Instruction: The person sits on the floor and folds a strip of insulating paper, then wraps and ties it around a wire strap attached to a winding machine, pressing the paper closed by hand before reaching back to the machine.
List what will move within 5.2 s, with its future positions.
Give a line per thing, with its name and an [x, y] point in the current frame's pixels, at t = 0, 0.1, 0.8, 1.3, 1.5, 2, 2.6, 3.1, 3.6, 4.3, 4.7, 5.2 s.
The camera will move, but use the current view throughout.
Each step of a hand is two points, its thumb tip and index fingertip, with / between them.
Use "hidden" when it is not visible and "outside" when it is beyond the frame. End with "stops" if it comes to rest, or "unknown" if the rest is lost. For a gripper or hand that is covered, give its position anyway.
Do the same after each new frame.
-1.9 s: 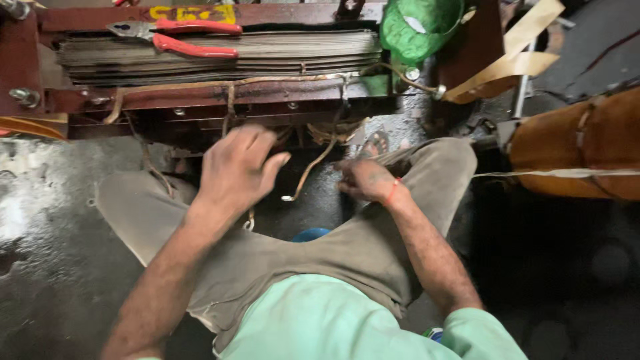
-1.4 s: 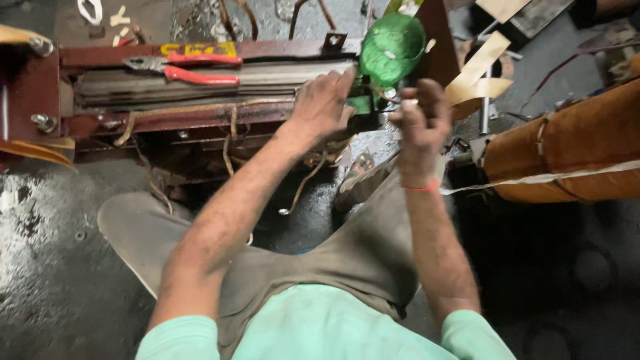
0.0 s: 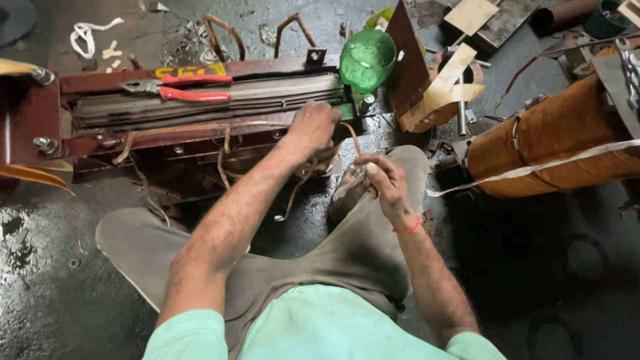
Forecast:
long copper wire strap with ring end: [272, 124] [272, 123] [272, 123] [266, 124] [269, 122] [285, 132] [283, 135] [283, 138] [283, 141] [282, 147] [274, 143] [276, 150]
left hand: [329, 133]/[334, 121] [329, 133]/[333, 124] [328, 135]/[335, 125] [260, 147]/[245, 125] [255, 145]/[239, 124] [257, 135]/[239, 136] [259, 141]/[247, 144] [260, 141]/[248, 144] [262, 145]/[249, 149] [264, 152]/[248, 157] [251, 153]/[236, 141] [161, 233]/[106, 225]
right hand: [370, 167]/[357, 164] [363, 169]/[355, 166] [421, 139]/[387, 143] [370, 155]/[387, 116] [372, 140]/[385, 117] [395, 131]/[396, 116] [403, 130]/[405, 117] [404, 132]/[401, 123] [405, 142]/[398, 128] [411, 148]/[400, 133] [447, 168]/[420, 152] [406, 168]/[426, 148]

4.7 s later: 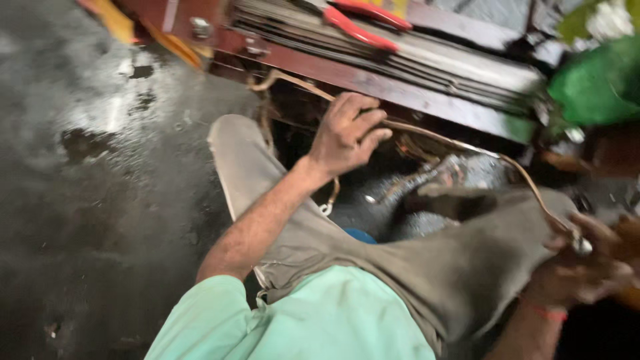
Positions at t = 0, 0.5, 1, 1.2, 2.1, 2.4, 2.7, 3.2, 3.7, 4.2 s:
tan insulating paper strip: [112, 18] [112, 18] [112, 18] outside [298, 141] [473, 310] [450, 279] [465, 284] [463, 266] [445, 245]
long copper wire strap with ring end: [415, 130] [405, 129] [403, 126] [420, 128] [409, 136] stops
left hand: [387, 132]/[380, 113] [260, 162]/[221, 133] [146, 72]/[118, 47] [120, 28]/[88, 13] [365, 234]/[403, 227] [441, 284]/[466, 274] [421, 252]/[447, 247] [413, 304]/[445, 252] [371, 247]/[375, 232] [346, 193]/[347, 184]
right hand: [622, 278]/[585, 227] [543, 226]/[593, 223] [525, 208]/[565, 207] [536, 216]/[576, 215] [530, 239]/[589, 247] [510, 326]/[503, 245] [459, 305]/[470, 227] [488, 277]/[547, 260] [520, 283]/[560, 287] [513, 284]/[550, 275]

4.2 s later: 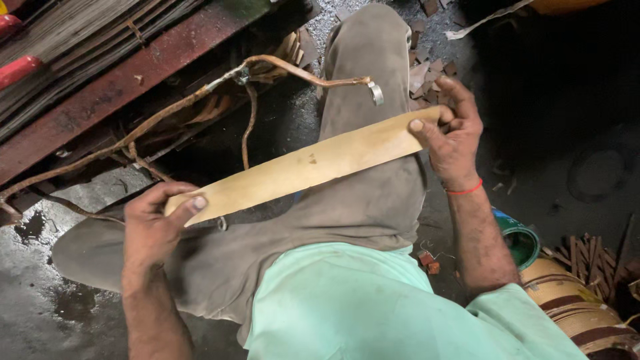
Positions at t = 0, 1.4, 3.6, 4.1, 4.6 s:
tan insulating paper strip: [310, 166] [277, 183] [317, 157] [322, 156] [316, 165]
left hand: [202, 199]/[197, 189] [155, 223]/[168, 217] unknown
right hand: [416, 124]/[441, 84] [412, 134]/[412, 102] [389, 120]/[418, 76] [389, 121]/[413, 77] [386, 134]/[406, 90]

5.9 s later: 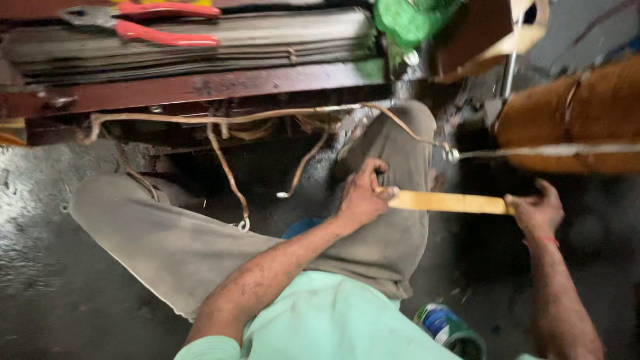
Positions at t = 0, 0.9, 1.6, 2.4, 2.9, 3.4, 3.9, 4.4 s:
tan insulating paper strip: [448, 203] [378, 221] [336, 230] [434, 225] [341, 202] [351, 203] stops
left hand: [393, 191]/[382, 170] [358, 224]/[369, 193] [314, 222]/[321, 216] [244, 189]/[239, 188] [362, 244]/[366, 216] [342, 207]/[342, 203] [336, 204]/[338, 199] [337, 204]/[336, 198]
right hand: [508, 195]/[540, 180] [364, 215]/[371, 168] [360, 208]/[373, 131] [559, 213]/outside [373, 229]/[364, 180] [443, 59]/outside [419, 39]/[432, 5] [417, 40]/[433, 9]

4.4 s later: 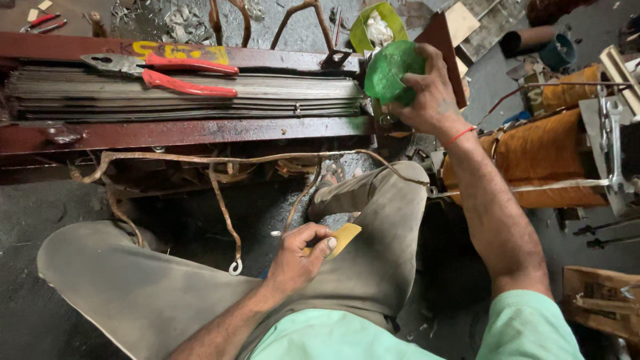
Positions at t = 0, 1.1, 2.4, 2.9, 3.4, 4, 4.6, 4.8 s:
tan insulating paper strip: [342, 238] [343, 239] [340, 233] [325, 229] [315, 225] [324, 234] stops
left hand: [333, 241]/[331, 236] [334, 243]/[332, 237] [330, 237]/[331, 230] [323, 228]/[323, 217] [309, 223]/[321, 212] [315, 237]/[331, 219] stops
right hand: [391, 108]/[401, 87] [387, 112]/[404, 91] [386, 113]/[406, 88] [388, 110]/[409, 82] [356, 220]/[348, 204] [334, 213]/[335, 198] [338, 215]/[342, 190] [333, 233]/[329, 220]

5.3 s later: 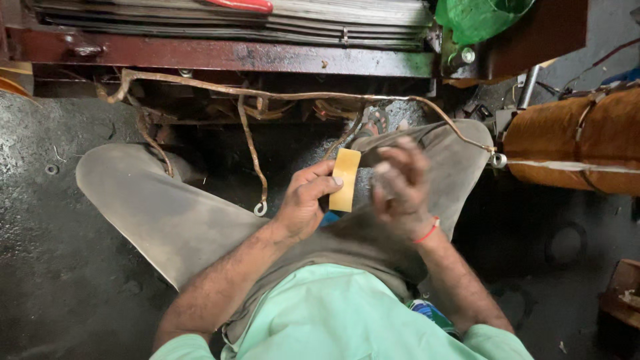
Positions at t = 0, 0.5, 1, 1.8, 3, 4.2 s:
tan insulating paper strip: [344, 180] [355, 179] [348, 168] [400, 167] [369, 129] [372, 150]
long copper wire strap with ring end: [315, 95] [315, 95] [315, 95] [313, 95] [328, 105] [328, 105]
left hand: [336, 183]/[353, 173] [351, 185]/[358, 174] [336, 170]/[327, 147] [370, 112]/[381, 99] [370, 143]/[370, 129] [315, 120]/[300, 119]
right hand: [378, 180]/[378, 164] [375, 182]/[372, 149] [358, 181]/[356, 165] [413, 140]/[408, 135] [371, 142]/[374, 137] [384, 157]/[377, 149]

